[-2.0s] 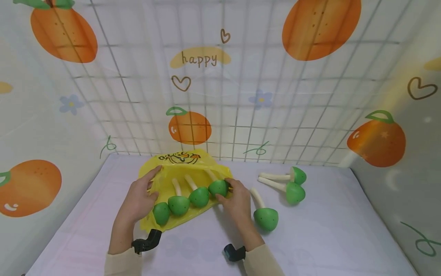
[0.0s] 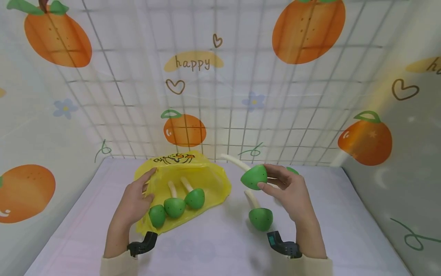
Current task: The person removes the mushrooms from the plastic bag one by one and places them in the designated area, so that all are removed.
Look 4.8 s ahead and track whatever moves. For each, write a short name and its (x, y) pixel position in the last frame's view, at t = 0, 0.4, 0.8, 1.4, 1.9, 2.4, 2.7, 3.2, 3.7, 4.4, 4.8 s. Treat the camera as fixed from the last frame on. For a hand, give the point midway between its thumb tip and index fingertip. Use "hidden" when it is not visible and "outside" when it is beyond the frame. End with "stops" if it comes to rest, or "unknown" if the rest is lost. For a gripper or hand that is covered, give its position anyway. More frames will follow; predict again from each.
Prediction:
green-capped toy mushroom: (253, 176) (271, 179) (276, 184) (278, 192) (279, 197) (274, 198) (274, 200) (273, 202) (275, 204) stops
right hand: (273, 174) (290, 176) (294, 180) (295, 187) (295, 193) (291, 194) (291, 196) (291, 200) (294, 202) (291, 178) (271, 173)

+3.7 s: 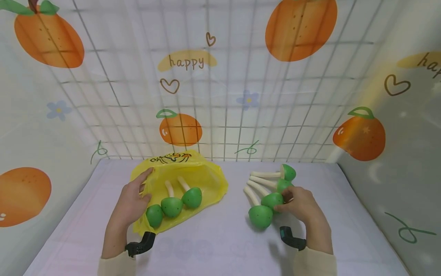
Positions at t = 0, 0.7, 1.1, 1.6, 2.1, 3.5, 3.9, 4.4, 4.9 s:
right hand: (290, 198) (287, 175) (267, 171) (237, 176) (218, 181) (208, 192) (208, 191) (210, 188) (210, 186)

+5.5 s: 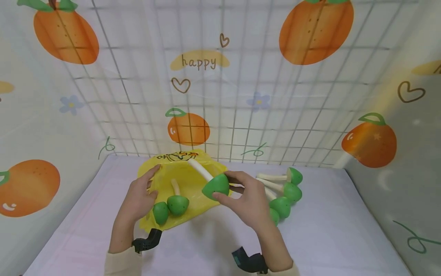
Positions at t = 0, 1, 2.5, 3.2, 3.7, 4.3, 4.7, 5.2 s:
green-capped toy mushroom: (216, 186) (290, 171) (317, 195) (315, 203) (312, 204) stops
right hand: (233, 182) (305, 169) (334, 192) (330, 199) (327, 201) (329, 195) (324, 184) (296, 173)

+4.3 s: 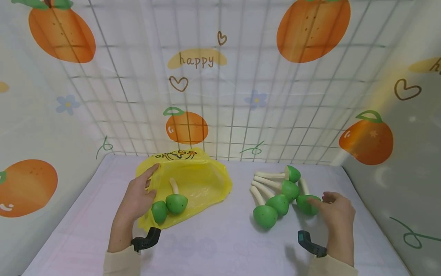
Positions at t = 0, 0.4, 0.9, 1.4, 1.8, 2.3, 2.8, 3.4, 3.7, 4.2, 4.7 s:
right hand: (327, 193) (322, 181) (294, 171) (260, 168) (231, 173) (205, 185) (194, 196) (193, 200) (192, 200) (193, 200) (198, 195)

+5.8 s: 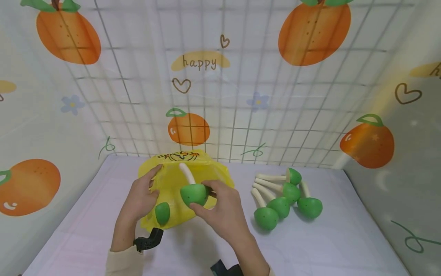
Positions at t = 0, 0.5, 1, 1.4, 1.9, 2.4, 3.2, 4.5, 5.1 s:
green-capped toy mushroom: (194, 193) (222, 180) (261, 172) (282, 172) (308, 177) (325, 184) (336, 200) (333, 205) (332, 205)
right hand: (212, 192) (239, 180) (276, 174) (297, 173) (323, 178) (339, 185) (349, 198) (349, 203) (348, 202)

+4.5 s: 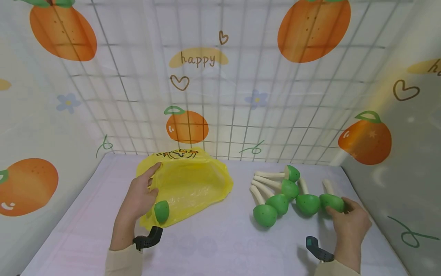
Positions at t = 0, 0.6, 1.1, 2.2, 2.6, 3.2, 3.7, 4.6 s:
right hand: (347, 200) (345, 199) (346, 197) (285, 164) (245, 167) (199, 189) (184, 201) (177, 203)

